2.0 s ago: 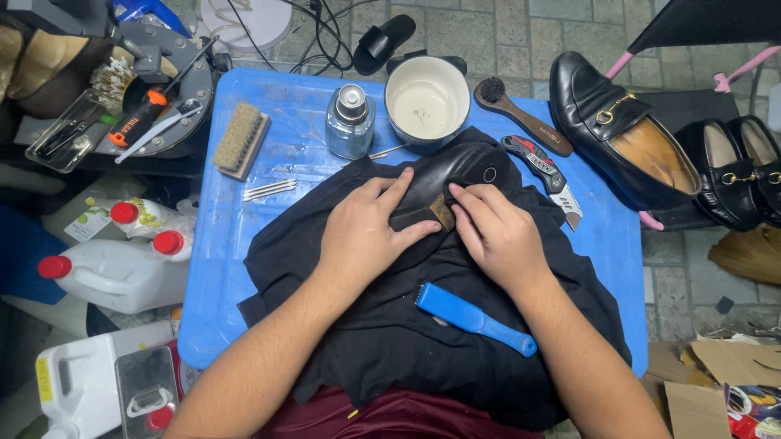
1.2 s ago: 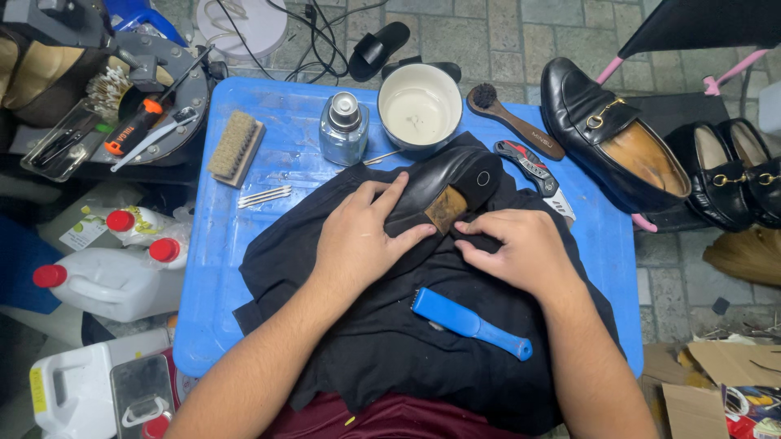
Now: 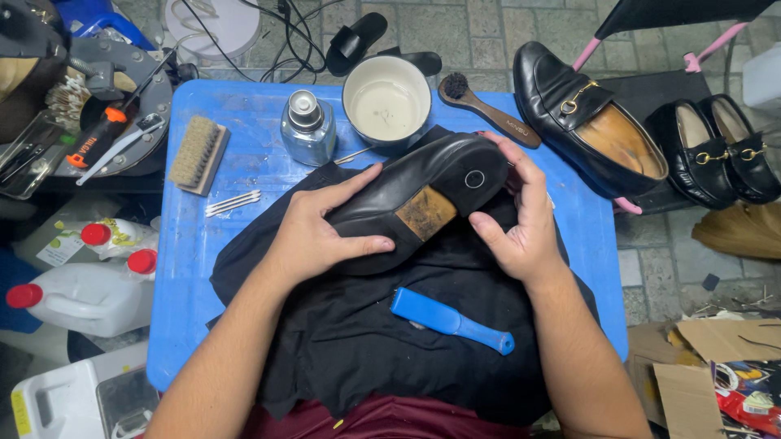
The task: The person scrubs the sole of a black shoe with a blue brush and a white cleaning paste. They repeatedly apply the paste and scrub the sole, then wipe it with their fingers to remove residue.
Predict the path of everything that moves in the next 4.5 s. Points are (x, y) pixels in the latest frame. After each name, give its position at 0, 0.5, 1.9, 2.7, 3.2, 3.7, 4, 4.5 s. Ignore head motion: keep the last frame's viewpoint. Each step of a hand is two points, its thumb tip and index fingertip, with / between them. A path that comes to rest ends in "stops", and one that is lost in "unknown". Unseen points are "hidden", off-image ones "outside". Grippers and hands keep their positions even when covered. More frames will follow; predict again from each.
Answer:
black leather loafer with tan sole patch: (419, 201) (419, 191) (419, 206) (415, 198) (399, 210) (390, 217) (395, 223) (398, 226)
left hand: (389, 250)/(378, 166) (382, 246)/(379, 171) (401, 239)/(370, 178) (363, 190)/(369, 172) (310, 190)/(312, 199) (341, 287)/(326, 218) (342, 296)/(315, 215) (347, 292)/(336, 232)
right hand: (469, 214)/(504, 147) (475, 204)/(498, 174) (450, 231)/(498, 151) (470, 205)/(511, 145) (469, 212)/(489, 187) (443, 221)/(470, 141) (457, 225)/(490, 148) (454, 229)/(490, 156)

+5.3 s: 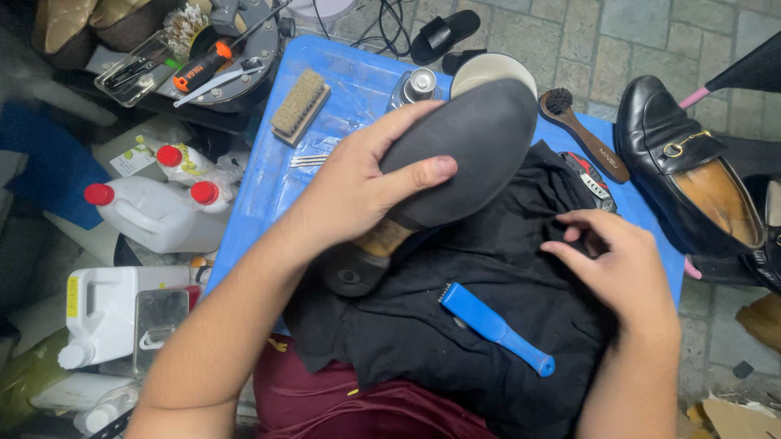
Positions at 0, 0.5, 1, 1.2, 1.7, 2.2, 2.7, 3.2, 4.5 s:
black leather loafer with tan sole patch: (433, 183) (429, 199) (427, 195) (420, 202) (420, 201) stops
blue scrubbing brush: (495, 328) (495, 328) (494, 325) (583, 233) (499, 101) (541, 138) (503, 246) (498, 248) (508, 254)
left hand: (446, 170)/(450, 117) (461, 212)/(454, 154) (421, 246)/(436, 148) (414, 249)/(444, 157) (411, 252)/(434, 153) (406, 251)/(428, 151) (410, 249)/(431, 158) stops
right hand: (546, 248)/(563, 217) (508, 302)/(520, 283) (506, 340)/(487, 302) (572, 250)/(583, 208) (500, 112)/(510, 85) (528, 155)/(544, 118) (500, 249)/(512, 213) (501, 247)/(512, 211) (494, 264)/(507, 228)

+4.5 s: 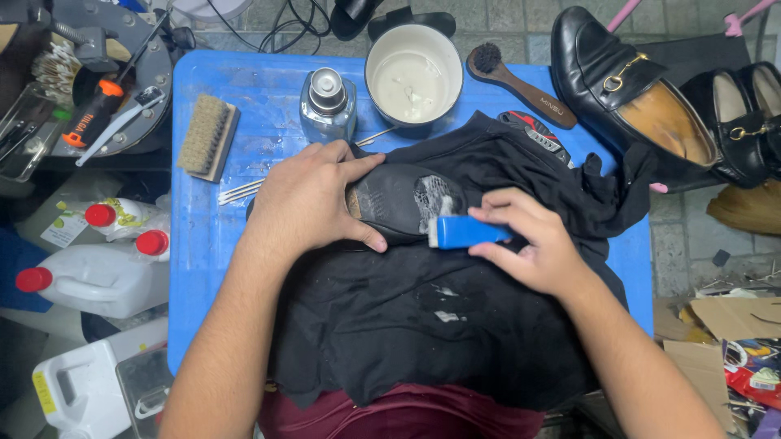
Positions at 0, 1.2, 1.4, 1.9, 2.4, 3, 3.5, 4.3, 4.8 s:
blue scrubbing brush: (484, 232) (467, 174) (481, 221) (470, 190) (465, 172) (462, 169) (467, 226) (449, 184) (437, 213)
left hand: (378, 255)/(377, 158) (380, 258)/(382, 161) (379, 257)/(379, 161) (376, 257)/(375, 159) (378, 257)/(378, 160) (378, 258)/(375, 161) (379, 256)/(375, 163) (380, 262)/(376, 163) (370, 260)/(353, 157)
right hand: (471, 249)/(475, 210) (465, 186)/(456, 152) (481, 236)/(472, 197) (469, 206)/(465, 170) (467, 182)/(461, 153) (458, 187)/(456, 149) (461, 246)/(456, 205) (447, 195)/(432, 162) (426, 233)/(420, 194)

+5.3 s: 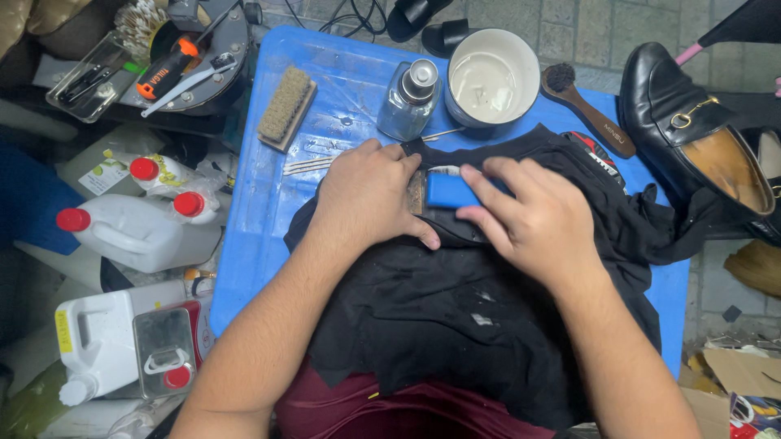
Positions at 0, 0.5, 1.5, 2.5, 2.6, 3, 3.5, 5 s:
blue scrubbing brush: (477, 194) (485, 177) (541, 194) (541, 241) (541, 228) (508, 187) (483, 194) (517, 211)
left hand: (432, 254)/(410, 161) (419, 257)/(417, 164) (420, 252)/(431, 157) (423, 254)/(434, 162) (422, 254)/(432, 164) (420, 255)/(418, 162) stops
right hand: (463, 217)/(467, 175) (465, 196)/(475, 158) (522, 204)/(531, 171) (521, 253)/(530, 217) (520, 239)/(530, 207) (496, 201)/(499, 166) (469, 215)/(468, 175) (495, 220)/(511, 179)

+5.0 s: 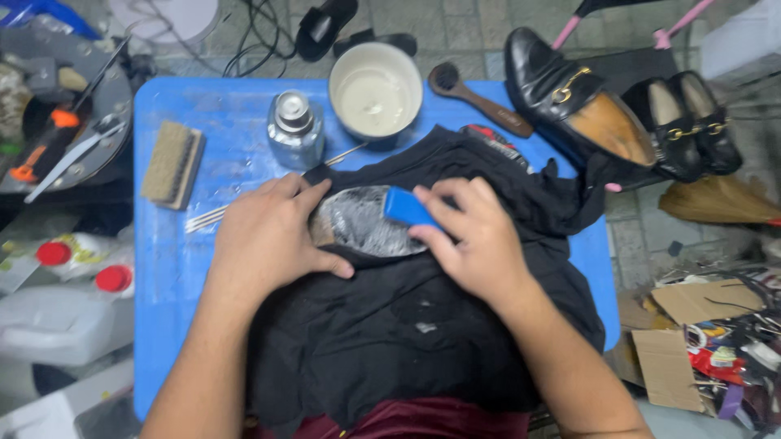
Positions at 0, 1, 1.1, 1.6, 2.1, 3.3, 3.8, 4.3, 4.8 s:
blue scrubbing brush: (428, 215) (441, 187) (444, 186) (456, 202) (461, 223) (438, 205) (451, 218) (451, 251) (422, 196)
right hand: (411, 228)/(414, 185) (426, 208)/(425, 168) (426, 204)/(429, 164) (443, 209)/(449, 181) (456, 230)/(459, 201) (428, 209)/(449, 183) (441, 227)/(456, 196) (440, 265)/(454, 223) (417, 220)/(412, 169)

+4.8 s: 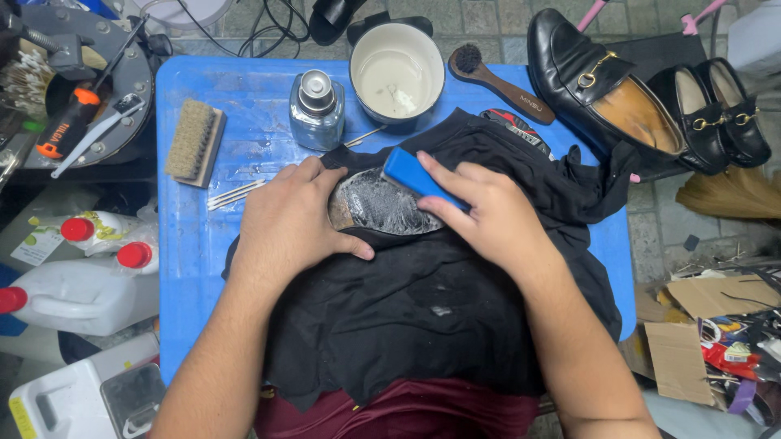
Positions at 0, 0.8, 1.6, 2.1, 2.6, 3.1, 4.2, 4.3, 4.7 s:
blue scrubbing brush: (432, 185) (430, 177) (423, 179) (418, 166) (421, 224) (396, 219) (398, 218) (395, 202) (405, 214)
right hand: (426, 209)/(423, 159) (427, 192)/(411, 150) (409, 198)/(404, 157) (407, 185)/(400, 149) (413, 247)/(401, 205) (391, 236)/(369, 198) (391, 233)/(385, 193) (390, 225)/(386, 188) (406, 232)/(397, 194)

